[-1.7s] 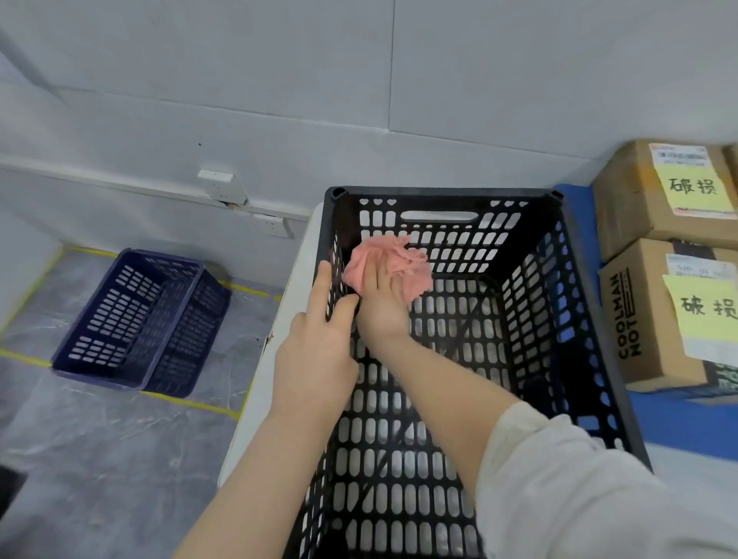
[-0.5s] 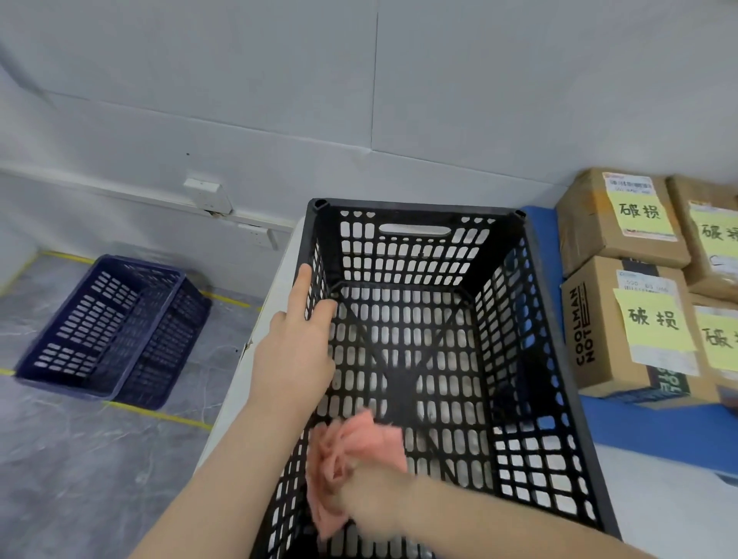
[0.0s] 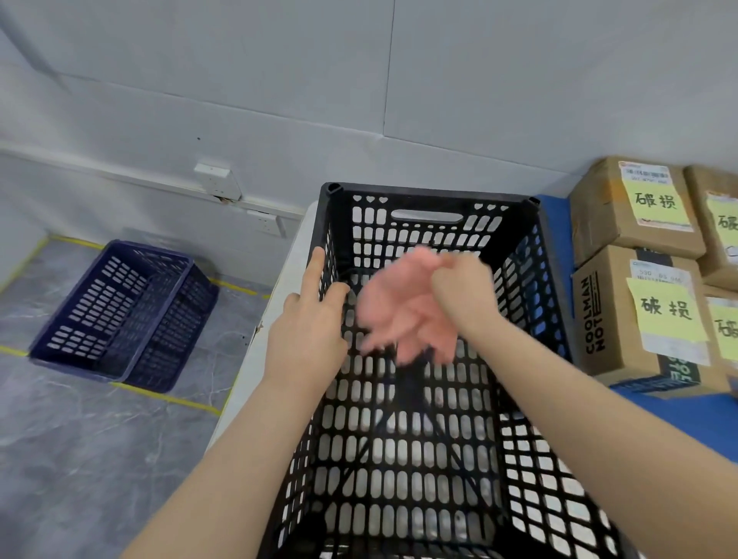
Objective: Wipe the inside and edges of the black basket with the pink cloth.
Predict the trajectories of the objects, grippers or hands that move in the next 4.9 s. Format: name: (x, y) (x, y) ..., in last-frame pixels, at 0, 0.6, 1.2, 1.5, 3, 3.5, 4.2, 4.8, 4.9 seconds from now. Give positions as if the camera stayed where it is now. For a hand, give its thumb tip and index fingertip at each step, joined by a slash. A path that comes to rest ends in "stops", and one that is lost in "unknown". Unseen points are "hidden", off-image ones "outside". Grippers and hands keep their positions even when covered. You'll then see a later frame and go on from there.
pink cloth: (406, 305) (401, 304) (463, 458) (454, 261) (458, 283) (462, 339) (471, 449) (382, 278) (379, 279)
left hand: (324, 329)/(343, 287) (318, 328)/(341, 294) (320, 325)/(343, 292) (318, 326)/(343, 291) (319, 327)/(340, 302) (324, 326)/(344, 304) (325, 325)/(345, 274) (315, 330)/(339, 264) (317, 328)/(341, 264)
right hand: (442, 275)/(420, 272) (408, 340)/(371, 311) (443, 430)/(436, 432) (454, 280)/(437, 256) (459, 318)/(462, 271) unknown

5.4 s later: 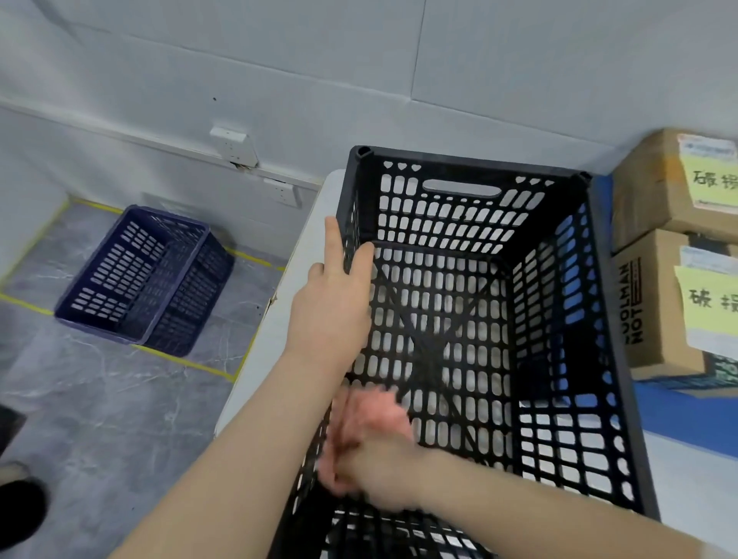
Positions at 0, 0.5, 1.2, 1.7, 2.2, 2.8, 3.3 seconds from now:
black plastic basket: (452, 352) (451, 350) (448, 352) (452, 352) (449, 367) (448, 349) (447, 357)
pink cloth: (363, 429) (427, 276) (421, 258) (373, 410) (431, 304) (418, 321) (412, 502)
left hand: (337, 300)/(363, 242) (342, 300)/(363, 246) (337, 300)/(361, 258) (342, 306)/(361, 261) stops
right hand: (355, 477)/(342, 473) (454, 234)/(441, 233) (398, 289)/(382, 263) (384, 464)/(353, 448) (428, 251)/(422, 252) (440, 355)/(405, 326) (403, 501)/(409, 486)

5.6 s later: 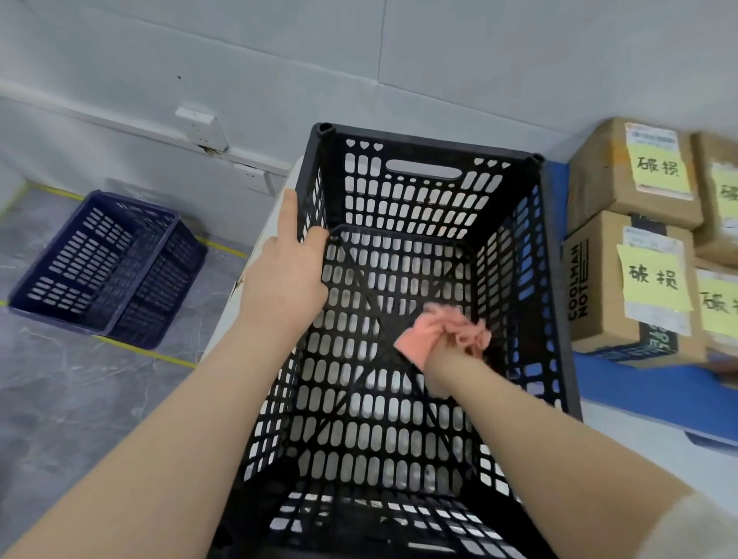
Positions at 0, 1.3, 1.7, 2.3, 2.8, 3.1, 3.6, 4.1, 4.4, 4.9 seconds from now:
black plastic basket: (404, 334) hidden (403, 323) (406, 346) (405, 316) (396, 310) (382, 310) stops
pink cloth: hidden hidden (357, 430) (526, 335) (506, 362) (506, 362) (712, 478) outside outside (731, 531)

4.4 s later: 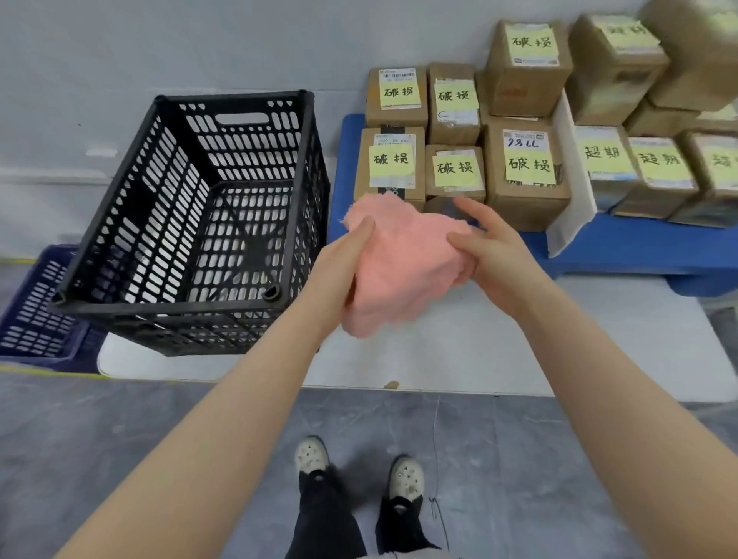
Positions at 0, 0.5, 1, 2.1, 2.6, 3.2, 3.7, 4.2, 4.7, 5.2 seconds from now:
pink cloth: (401, 263) (407, 280) (403, 269) (397, 210) (384, 206) (388, 199) (404, 198) (436, 211) (440, 320) (418, 339)
left hand: (375, 221)/(388, 230) (388, 260)/(392, 256) (383, 250)/(384, 235) (365, 201)/(355, 184) (338, 165)/(346, 165) (333, 165)/(351, 121) (360, 159)/(340, 163) (370, 138)/(371, 106) (360, 284)/(370, 280) (367, 339)/(356, 347)
right hand: (450, 237)/(452, 202) (439, 268)/(444, 237) (435, 229)/(433, 239) (432, 157)/(426, 166) (428, 159)/(428, 152) (427, 147)/(426, 153) (461, 134)/(454, 132) (476, 118)/(482, 125) (386, 380)/(366, 337) (473, 342)/(478, 328)

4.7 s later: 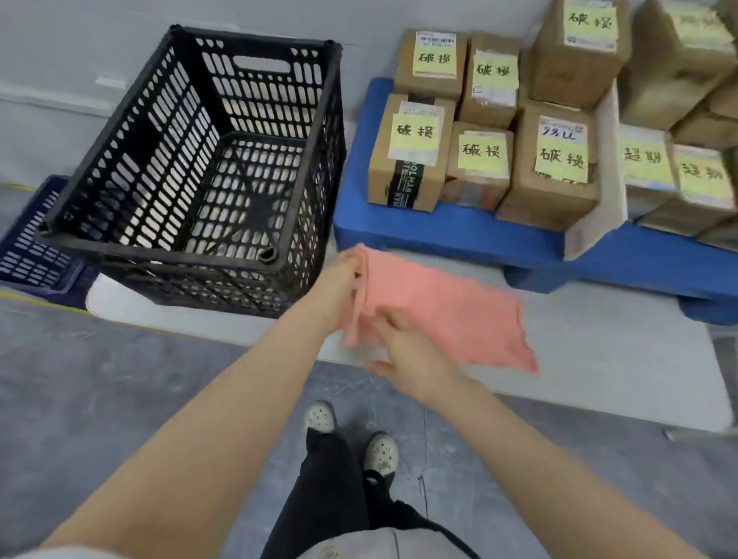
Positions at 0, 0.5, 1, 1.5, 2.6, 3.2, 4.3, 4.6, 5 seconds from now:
pink cloth: (441, 309) (415, 327) (412, 329) (413, 329) (415, 321) (416, 318) (377, 294) (373, 307) (372, 317)
left hand: (363, 259)/(373, 256) (362, 317)/(350, 323) (332, 313)/(335, 302) (338, 315)/(337, 312) (355, 334)/(342, 317) (374, 334)/(382, 301) (359, 278)/(383, 295) (348, 312)/(350, 312) (334, 315)/(330, 294)
right hand: (375, 362)/(361, 315) (470, 336)/(477, 322) (491, 315)/(496, 312) (478, 328)/(480, 333) (481, 340)/(497, 312) (493, 325)/(492, 321) (385, 313)/(384, 301) (360, 331)/(358, 319) (396, 324)/(409, 310)

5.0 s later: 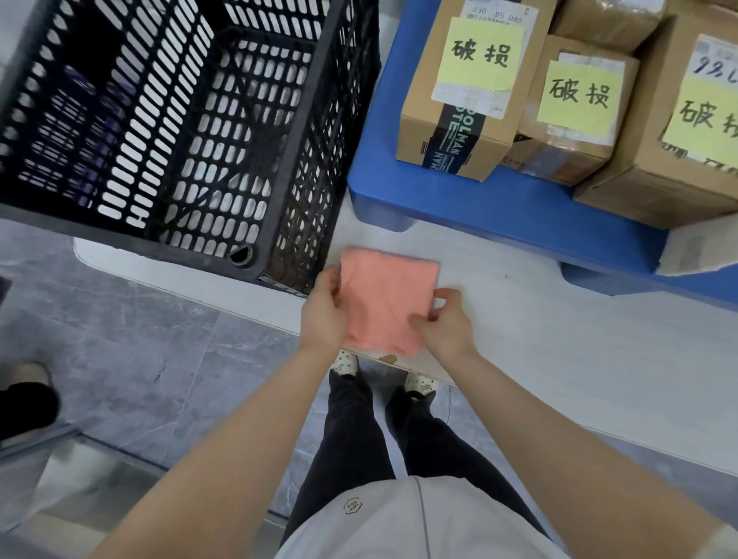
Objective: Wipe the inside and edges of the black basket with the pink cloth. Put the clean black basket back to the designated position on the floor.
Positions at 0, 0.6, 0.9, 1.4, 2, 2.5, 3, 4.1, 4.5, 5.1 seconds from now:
black plastic basket: (202, 115) (202, 115) (202, 115) (202, 115) (235, 124) (264, 137) (211, 161) outside outside (57, 121)
pink cloth: (386, 300) (387, 297) (402, 296) (411, 296) (387, 298) (387, 298) (387, 298) hidden hidden hidden
left hand: (341, 298)/(339, 269) (365, 303)/(361, 265) (375, 300)/(378, 262) (362, 303)/(382, 265) outside (64, 97)/(80, 42) outside outside outside outside
right hand: (414, 315)/(432, 297) (403, 322)/(402, 274) (416, 321)/(420, 274) (439, 315)/(427, 273) (260, 80)/outside (307, 136)/(316, 40) (222, 133)/(212, 53) outside outside (23, 100)/(22, 71)

